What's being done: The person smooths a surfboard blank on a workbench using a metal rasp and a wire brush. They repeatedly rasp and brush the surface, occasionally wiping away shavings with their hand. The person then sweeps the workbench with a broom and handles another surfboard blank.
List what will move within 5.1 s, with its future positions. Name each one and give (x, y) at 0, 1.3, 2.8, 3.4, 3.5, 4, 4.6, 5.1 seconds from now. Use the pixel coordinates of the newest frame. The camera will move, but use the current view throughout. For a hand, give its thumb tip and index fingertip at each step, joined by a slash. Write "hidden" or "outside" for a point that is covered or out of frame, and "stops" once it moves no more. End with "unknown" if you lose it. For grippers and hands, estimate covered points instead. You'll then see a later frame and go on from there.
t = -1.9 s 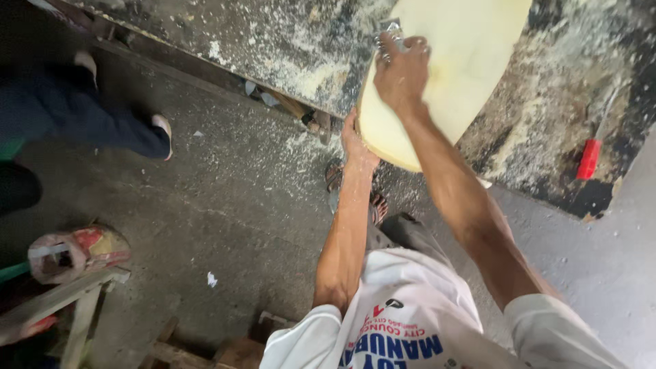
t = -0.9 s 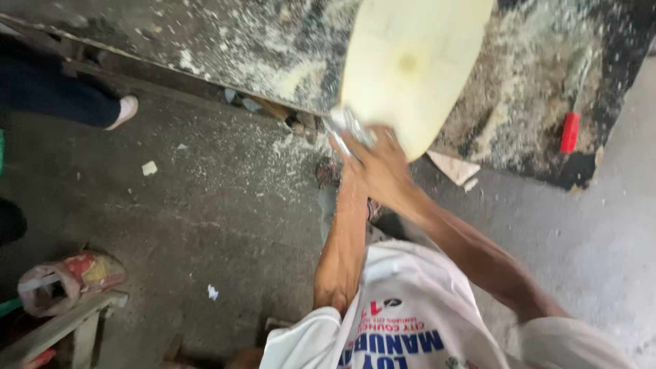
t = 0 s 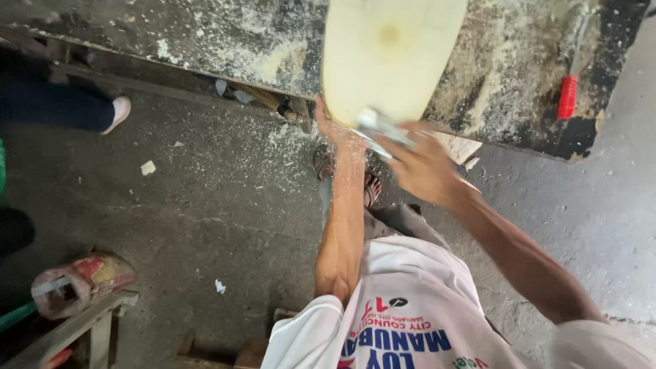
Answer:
perforated metal rasp: (410, 149) (468, 152) (378, 125) (462, 146) (423, 109) (428, 70) (397, 136) (383, 185)
left hand: (317, 101)/(336, 86) (316, 103)/(331, 83) (310, 102)/(325, 82) (310, 105)/(324, 85) (308, 106)/(327, 80) (315, 124)/(328, 92) (315, 127)/(326, 95) (316, 121)/(327, 101)
right hand: (380, 155)/(368, 130) (430, 151)/(413, 138) (370, 142)/(342, 112) (410, 139)/(395, 112) (391, 114)/(377, 87) (411, 81)/(407, 52) (382, 129)/(379, 107) (374, 187)/(371, 163)

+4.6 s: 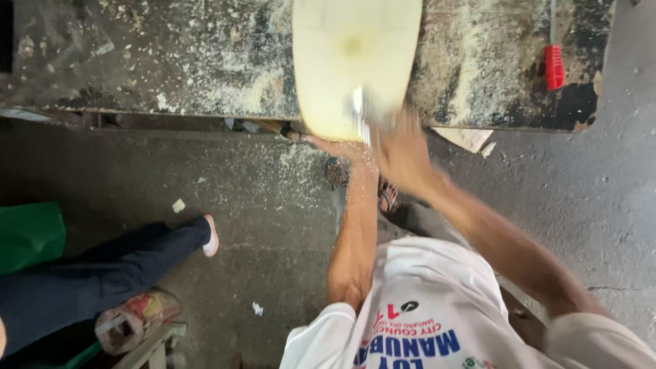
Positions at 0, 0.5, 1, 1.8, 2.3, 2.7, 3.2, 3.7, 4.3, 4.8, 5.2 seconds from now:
pale yellow foam blank: (355, 46) (354, 47) (360, 43) (360, 43) (360, 43) (360, 43) (360, 43) (368, 72) (368, 63) stops
perforated metal rasp: (387, 138) (382, 188) (525, 179) (478, 222) (460, 229) (462, 223) (471, 181) (421, 96) (447, 154) (444, 161) (429, 141)
left hand: (309, 144)/(317, 111) (308, 138)/(319, 117) (478, 171)/(489, 137) (374, 159)/(388, 84) (357, 103)/(366, 65) (421, 168)/(442, 135) (405, 137)/(412, 90) (359, 48)/(353, 24) (357, 43)/(351, 19) (335, 40)/(325, 16) (336, 38)/(324, 16)
right hand: (372, 134)/(365, 113) (374, 191)/(366, 168) (545, 162)/(538, 157) (486, 207)/(490, 203) (476, 215)/(477, 213) (480, 206)/(481, 206) (486, 168)/(499, 154) (412, 102)/(395, 81) (417, 158)/(389, 143) (418, 153)/(392, 143) (393, 149)/(366, 126)

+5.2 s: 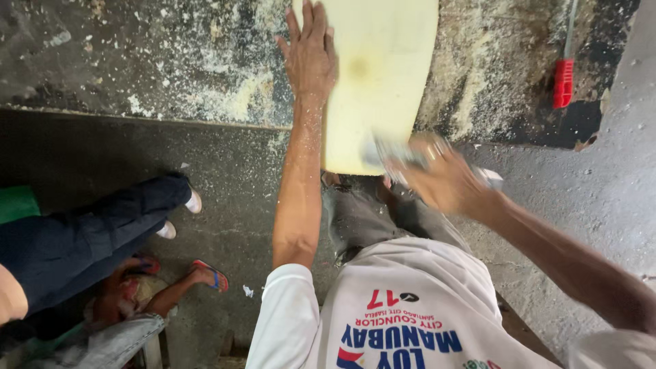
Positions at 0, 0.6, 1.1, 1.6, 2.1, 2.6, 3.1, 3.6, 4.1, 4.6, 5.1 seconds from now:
pale yellow foam blank: (369, 62) (367, 59) (364, 52) (364, 52) (364, 50) (383, 37) (379, 31) (377, 19) (377, 16) (376, 21) (379, 26)
perforated metal rasp: (430, 164) (412, 114) (506, 157) (505, 174) (391, 29) (372, 63) (359, 33) (353, 93) (360, 137) (359, 119) (364, 35)
left hand: (331, 28)/(318, 1) (329, 27)/outside (365, 70)/(338, 28) (406, 151)/(398, 104) (301, 137)/(298, 127) (311, 123)/(320, 108) (314, 118)/(328, 105) (313, 120)/(326, 101) (316, 119)/(327, 101) (312, 121)/(322, 102) (310, 121)/(327, 100)
right hand: (392, 168)/(365, 145) (391, 129)/(361, 109) (497, 164)/(491, 153) (505, 161)/(518, 141) (383, 40)/(379, 21) (353, 79)/(339, 68) (343, 68)/(329, 56) (337, 105)/(325, 98) (342, 137)/(328, 134) (339, 116)/(329, 111) (341, 63)/(331, 58)

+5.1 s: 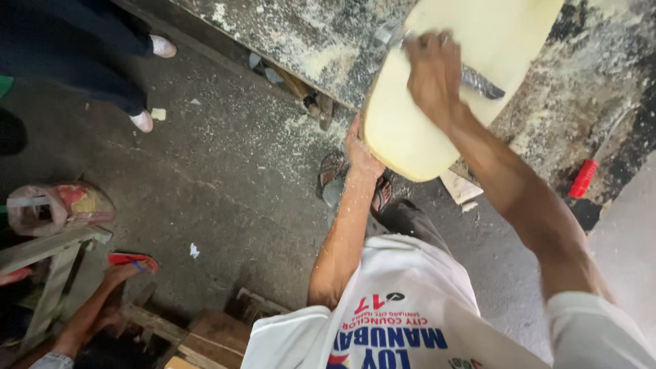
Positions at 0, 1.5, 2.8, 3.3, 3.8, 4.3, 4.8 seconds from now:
perforated metal rasp: (443, 65) (408, 89) (382, 266) (395, 228) (343, 196) (316, 230) (315, 225)
left hand: (356, 115)/(379, 104) (343, 124)/(364, 106) (362, 248)/(393, 242) (364, 214)/(376, 198) (476, 103)/(502, 60) (484, 98)/(516, 62) (498, 36)/(532, 0)
right hand: (411, 78)/(404, 70) (385, 110)/(379, 86) (409, 269)/(403, 256) (428, 232)/(419, 217) (368, 196)/(357, 188) (349, 235)/(341, 225) (344, 227)/(332, 214)

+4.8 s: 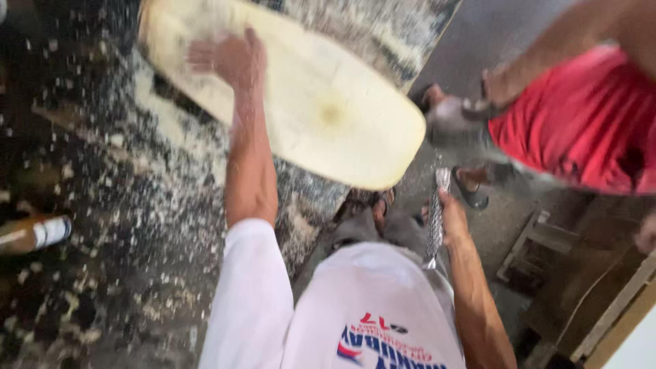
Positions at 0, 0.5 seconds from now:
left hand: (264, 44)/(234, 15) (269, 62)/(246, 26)
right hand: (440, 188)/(425, 200) (457, 180)/(438, 189)

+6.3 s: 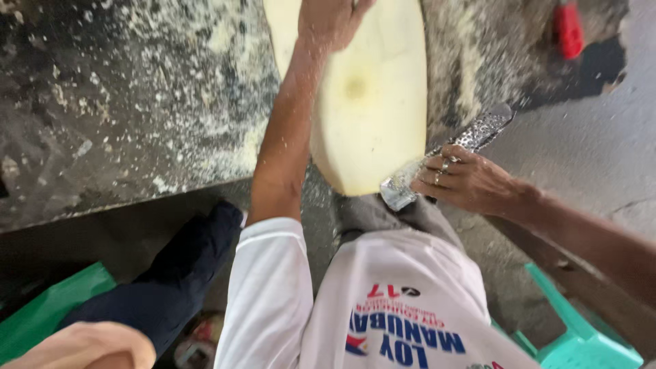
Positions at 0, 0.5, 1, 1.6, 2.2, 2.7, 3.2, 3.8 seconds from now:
pale yellow foam blank: hidden hidden (362, 70) (359, 65) (359, 65) (351, 36) (331, 22) (337, 11)
perforated metal rasp: (449, 156) (438, 114) (495, 151) (530, 187) (488, 164) (491, 147) (525, 144) (587, 105)
right hand: (416, 170)/(398, 162) (421, 144)/(395, 134) (490, 167)/(481, 167) (544, 173)/(542, 175) (503, 132)/(486, 131) (493, 115)/(483, 112) (519, 118)/(512, 119) (559, 97)/(579, 91)

